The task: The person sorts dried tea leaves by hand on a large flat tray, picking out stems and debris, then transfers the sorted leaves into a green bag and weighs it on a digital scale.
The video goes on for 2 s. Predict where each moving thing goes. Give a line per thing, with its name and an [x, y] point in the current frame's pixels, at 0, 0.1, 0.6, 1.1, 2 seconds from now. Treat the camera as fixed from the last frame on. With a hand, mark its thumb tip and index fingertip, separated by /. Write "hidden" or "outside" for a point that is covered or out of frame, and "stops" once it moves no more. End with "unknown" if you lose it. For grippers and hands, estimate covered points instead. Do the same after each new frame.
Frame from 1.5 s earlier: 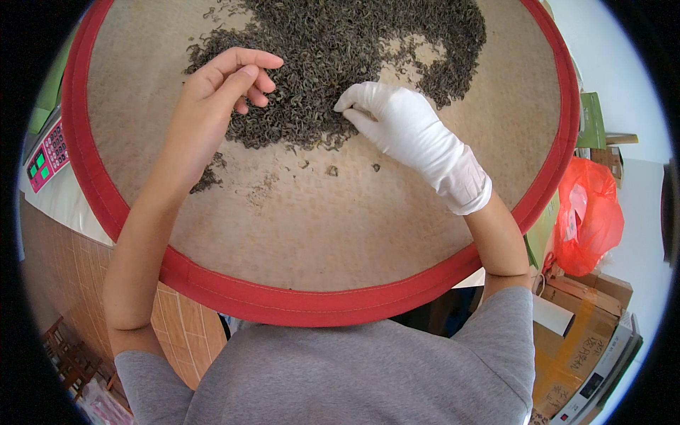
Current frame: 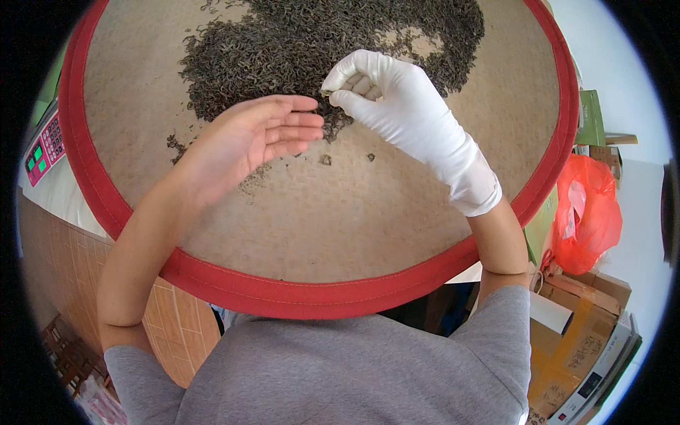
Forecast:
left hand: [289, 101]/[311, 104] [294, 105]/[319, 113] [287, 103]/[314, 110] [304, 140]/[313, 106] [282, 116]/[298, 101]
right hand: [338, 96]/[332, 86] [339, 96]/[331, 87] [330, 110]/[317, 99] [351, 143]/[348, 131] [348, 128]/[353, 125]

